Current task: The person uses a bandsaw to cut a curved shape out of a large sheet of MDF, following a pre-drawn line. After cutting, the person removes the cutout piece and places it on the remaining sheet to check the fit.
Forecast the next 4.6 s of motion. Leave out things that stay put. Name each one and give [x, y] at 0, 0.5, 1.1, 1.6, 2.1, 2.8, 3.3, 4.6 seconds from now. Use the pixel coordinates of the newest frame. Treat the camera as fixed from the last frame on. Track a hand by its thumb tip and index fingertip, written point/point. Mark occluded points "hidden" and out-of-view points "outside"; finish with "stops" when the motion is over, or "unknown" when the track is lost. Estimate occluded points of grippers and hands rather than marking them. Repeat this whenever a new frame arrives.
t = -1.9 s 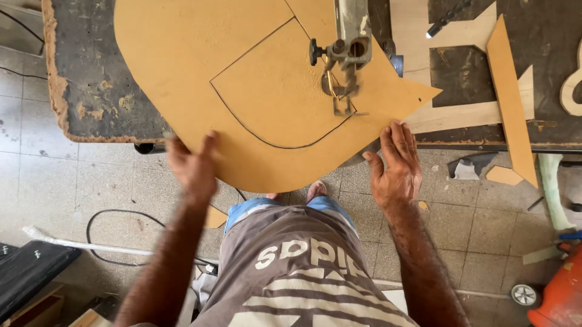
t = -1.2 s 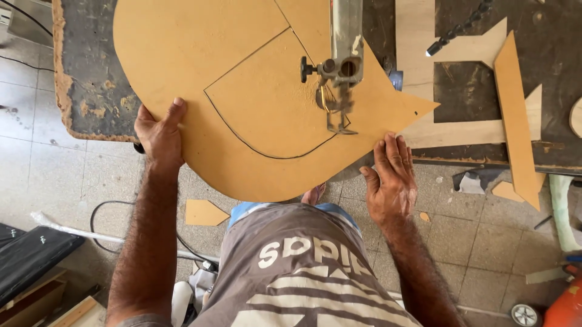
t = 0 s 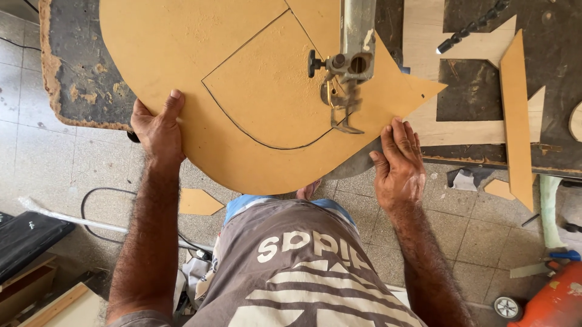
large tan MDF sheet: [253, 41] [250, 40] [245, 42] [240, 47] [235, 54] [227, 70] [227, 70] [222, 100]
left hand: [178, 83]/[164, 91] [177, 85]/[164, 94] [177, 95]/[163, 103] [175, 105]/[164, 113] [180, 118]/[167, 127] [122, 91]/[89, 82] [126, 91]/[107, 100] [135, 150]/[118, 155]
right hand: [371, 154]/[383, 126] [373, 146]/[384, 120] [375, 138]/[385, 111] [373, 129]/[387, 103] [365, 126]/[387, 97] [366, 118]/[386, 86] [338, 167]/[358, 138] [348, 166]/[366, 125]

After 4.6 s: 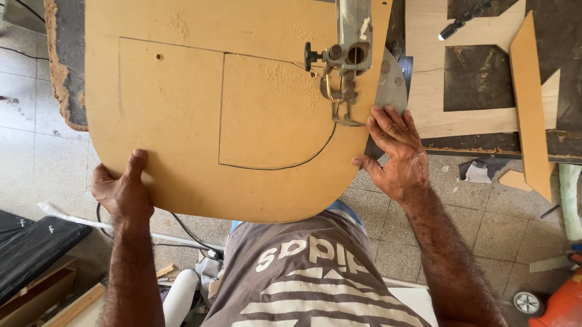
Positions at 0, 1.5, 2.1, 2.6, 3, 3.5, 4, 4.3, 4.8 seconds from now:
large tan MDF sheet: [222, 98] [223, 111] [222, 112] [223, 110] stops
left hand: [139, 152]/[124, 157] [145, 171]/[135, 179] [145, 171]/[133, 179] [145, 170]/[133, 179] [143, 168]/[134, 176] [144, 164]/[134, 174] [148, 159]/[126, 154] [160, 152]/[134, 154] [156, 153]/[133, 160]
right hand: [352, 160]/[369, 117] [342, 198]/[364, 143] [343, 193]/[364, 139] [344, 191]/[364, 136] [344, 190]/[364, 135] [344, 190]/[365, 133] [344, 189]/[366, 137] [345, 186]/[365, 150] [337, 192]/[362, 146]

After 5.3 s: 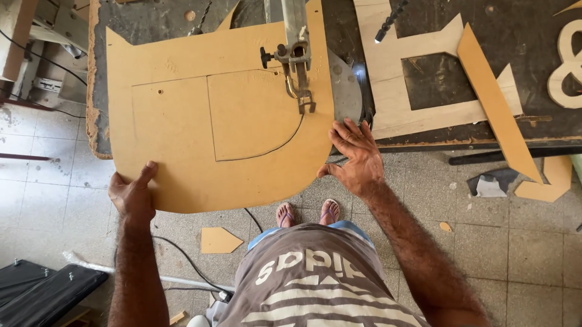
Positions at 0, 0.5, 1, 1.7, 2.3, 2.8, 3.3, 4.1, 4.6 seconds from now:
large tan MDF sheet: [211, 112] [210, 113] [210, 115] [210, 114] [212, 117] [211, 118] [211, 117] [212, 122] [213, 125]
left hand: [157, 155]/[139, 164] [159, 159]/[141, 171] [160, 160]/[143, 172] [159, 163]/[143, 175] [163, 169]/[148, 182] [164, 174]/[148, 186] [148, 167]/[139, 163] [154, 178]/[144, 176] [160, 174]/[148, 185]
right hand: [313, 175]/[329, 132] [317, 171]/[328, 128] [318, 169]/[329, 126] [319, 167]/[329, 124] [323, 163]/[331, 119] [309, 189]/[330, 141] [311, 184]/[331, 139] [319, 178]/[334, 132] [320, 176]/[334, 130]

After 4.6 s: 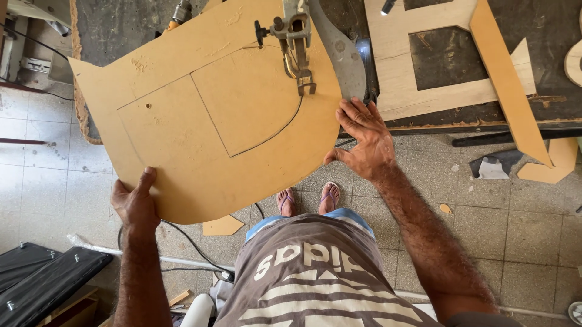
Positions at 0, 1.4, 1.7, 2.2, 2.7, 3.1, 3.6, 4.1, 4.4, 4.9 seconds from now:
left hand: [154, 160]/[143, 171] [161, 172]/[149, 185] [161, 173]/[149, 186] [162, 174]/[151, 187] [164, 176]/[154, 189] [165, 179]/[155, 192] [168, 180]/[159, 194] [170, 185]/[161, 199] [171, 186]/[162, 198] [154, 171]/[145, 176]
right hand: [321, 161]/[336, 112] [327, 153]/[338, 102] [328, 151]/[338, 100] [330, 148]/[337, 98] [331, 145]/[337, 94] [332, 143]/[337, 91] [336, 137]/[339, 87] [337, 135]/[337, 88] [319, 162]/[341, 113] [323, 157]/[343, 110]

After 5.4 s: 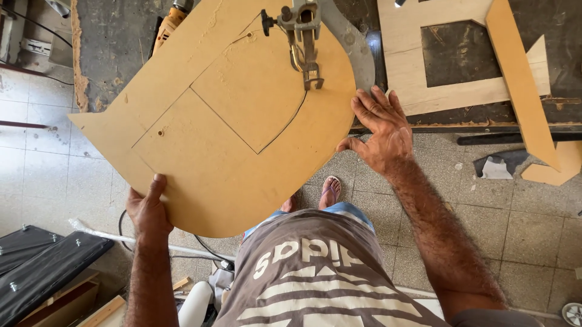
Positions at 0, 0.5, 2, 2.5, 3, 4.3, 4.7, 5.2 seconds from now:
large tan MDF sheet: [218, 114] [221, 118] [226, 121] [228, 122] [229, 122] [233, 127] stops
left hand: [159, 171]/[151, 178] [165, 177]/[158, 185] [179, 193]/[169, 192] [185, 196]/[175, 197] [186, 198]/[177, 200] [170, 189]/[167, 198] [176, 198]/[168, 196] [178, 200]/[167, 195]
right hand: [334, 148]/[351, 101] [339, 144]/[353, 95] [351, 127]/[357, 76] [354, 124]/[356, 71] [355, 117]/[355, 68] [336, 154]/[350, 94] [343, 149]/[353, 88] [344, 145]/[353, 83]

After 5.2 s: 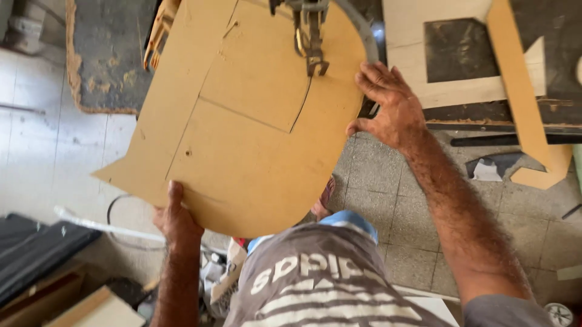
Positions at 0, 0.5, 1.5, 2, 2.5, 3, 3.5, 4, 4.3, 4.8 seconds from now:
left hand: [174, 184]/[162, 179] [179, 181]/[172, 191] [188, 189]/[185, 199] [186, 186]/[181, 196] [188, 187]/[184, 197] [187, 184]/[183, 194] [187, 183]/[183, 193] [189, 183]/[184, 194] [192, 189]/[183, 190] [195, 191]/[186, 190]
right hand: [346, 134]/[357, 72] [349, 131]/[357, 71] [353, 122]/[356, 62] [353, 120]/[356, 61] [353, 118]/[355, 59] [352, 114]/[355, 57] [352, 113]/[354, 55] [353, 110]/[354, 51] [357, 106]/[355, 46] [358, 103]/[354, 44]

